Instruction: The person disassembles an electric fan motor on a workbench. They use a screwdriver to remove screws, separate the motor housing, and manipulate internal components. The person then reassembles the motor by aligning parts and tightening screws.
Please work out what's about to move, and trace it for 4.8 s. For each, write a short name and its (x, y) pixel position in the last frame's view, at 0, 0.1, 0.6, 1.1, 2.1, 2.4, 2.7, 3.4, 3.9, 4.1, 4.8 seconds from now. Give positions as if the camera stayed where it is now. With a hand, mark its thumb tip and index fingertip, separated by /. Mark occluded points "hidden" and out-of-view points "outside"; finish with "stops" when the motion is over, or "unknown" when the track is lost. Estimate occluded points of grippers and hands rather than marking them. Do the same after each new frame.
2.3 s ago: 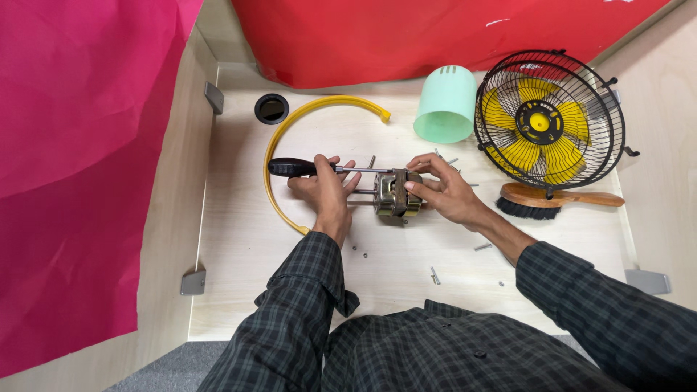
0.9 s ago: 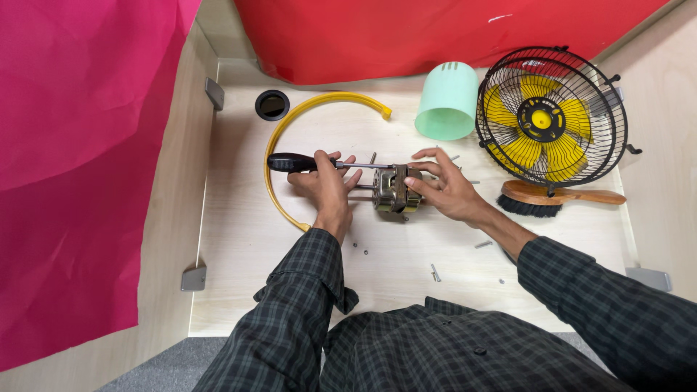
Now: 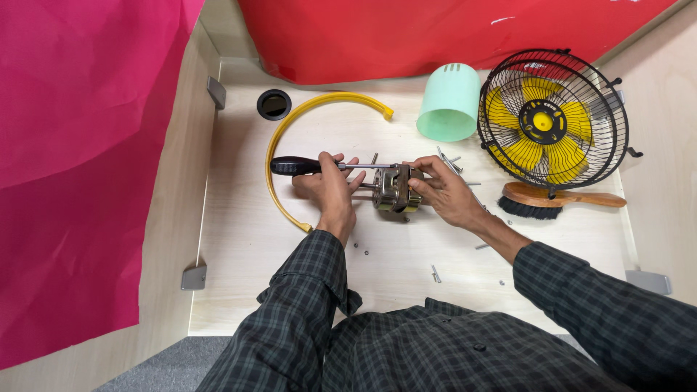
left hand: (329, 158)/(315, 164) (331, 156)/(318, 163) (336, 156)/(301, 163) (335, 157)/(308, 163) (333, 156)/(330, 162) (332, 158)/(335, 161) (333, 156)/(329, 164) (333, 156)/(319, 164) (333, 156)/(315, 165) (333, 155)/(324, 164) (332, 156)/(328, 163)
right hand: (412, 182)/(409, 169) (412, 182)/(416, 165) (409, 181)/(413, 164) (407, 182)/(408, 166) (405, 181)/(406, 165) (403, 182)/(404, 165) (402, 182)/(404, 165) (400, 180)/(401, 166) (401, 180)/(403, 165) (413, 162)/(404, 166) (405, 164)/(400, 168)

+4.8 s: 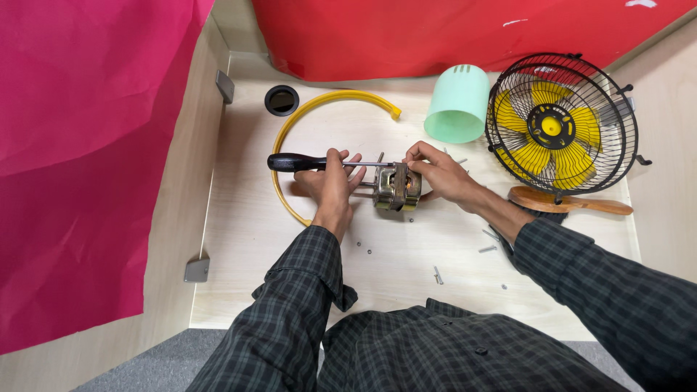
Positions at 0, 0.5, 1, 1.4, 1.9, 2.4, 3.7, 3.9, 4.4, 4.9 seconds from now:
black-handled Phillips screwdriver: (315, 163) (313, 164) (304, 165) (309, 164) (347, 163) (346, 178) (347, 183) (347, 186) (351, 185) (352, 182)
metal fan motor: (396, 187) (397, 185) (395, 184) (412, 165) (410, 162) (398, 174) (397, 168) stops
long silver bolt: hidden hidden hidden hidden hidden hidden (451, 159) (452, 160) (448, 163) (429, 166)
left hand: (338, 153)/(334, 160) (334, 154)/(324, 163) (324, 154)/(311, 164) (325, 155)/(324, 158) (376, 152)/(372, 158) (370, 176)/(357, 173) (370, 181)/(370, 179) (372, 183)/(366, 181) (376, 184)/(356, 177) (377, 183)/(358, 175)
right hand: (412, 163)/(407, 167) (416, 161)/(409, 163) (383, 210)/(394, 154) (413, 148)/(409, 150) (413, 179)/(412, 143) (394, 206)/(400, 153) (445, 163)/(447, 152) (446, 163)/(448, 159) (442, 165)/(444, 158) (431, 163)/(433, 160)

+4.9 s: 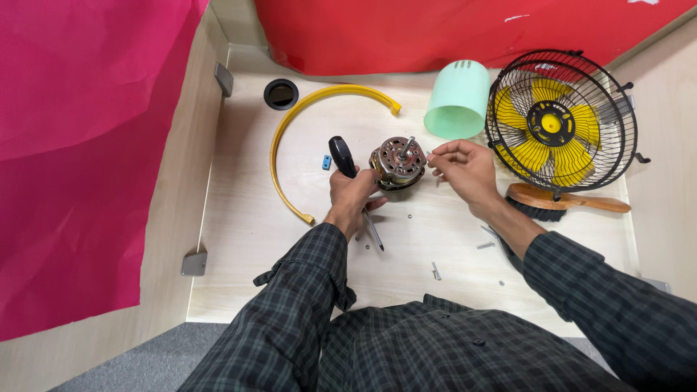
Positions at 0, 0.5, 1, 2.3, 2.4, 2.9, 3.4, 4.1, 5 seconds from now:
black-handled Phillips screwdriver: (352, 177) (355, 181) (358, 182) (353, 182) (352, 181) (353, 159) (371, 155) (365, 156) (356, 183)
metal fan motor: (397, 163) (399, 166) (398, 164) (395, 160) (395, 160) (399, 161) (411, 158) (407, 142) (399, 142)
long silver bolt: (429, 161) (399, 187) (411, 188) hidden hidden hidden hidden hidden (373, 150)
left hand: (377, 178)/(358, 170) (382, 183)/(360, 171) (383, 188)/(371, 176) (379, 179)/(370, 177) (377, 177)/(367, 176) (386, 155)/(360, 149) (395, 147)/(389, 149) (392, 148)/(378, 149) (369, 183)/(353, 187)
right hand: (431, 158)/(433, 156) (409, 192)/(401, 183) (428, 190)/(420, 181) (396, 179)/(412, 146) (396, 178)/(408, 148) (420, 153)/(416, 161) (433, 150)/(432, 144) (441, 167)/(432, 160) (482, 220)/(484, 207)

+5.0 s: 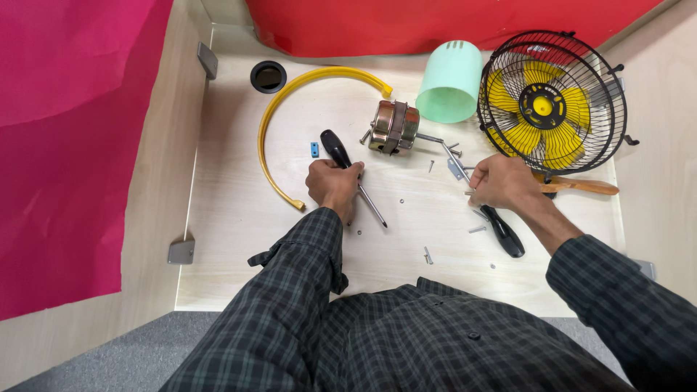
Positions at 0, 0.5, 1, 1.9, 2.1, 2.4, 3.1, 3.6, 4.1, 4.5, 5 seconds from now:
metal fan motor: (394, 127) (394, 127) (394, 127) (394, 127) (394, 127) (394, 127) (394, 123) (401, 133) (396, 145) (399, 158) (398, 158)
long silver bolt: (366, 136) (366, 136) (366, 136) (366, 136) (366, 136) (366, 136) (366, 138) (367, 139) (361, 143) (384, 137) hidden
left hand: (361, 168)/(345, 172) (364, 162)/(328, 159) (377, 173)/(369, 164) (375, 174)/(371, 161) (375, 174)/(369, 161) (401, 157)/(394, 159) (377, 130)/(377, 133) (380, 131)/(379, 135) (374, 138)/(373, 142) (383, 132)/(378, 131) (387, 137)/(382, 144)
right hand: (474, 204)/(477, 191) (465, 178)/(463, 166) (509, 202)/(497, 194) (503, 208)/(504, 198) (501, 200)/(500, 194) (465, 166)/(470, 159) (422, 138)/(426, 123) (388, 128)/(405, 105) (393, 141)/(403, 127) (393, 157)/(404, 143) (391, 154)/(404, 143)

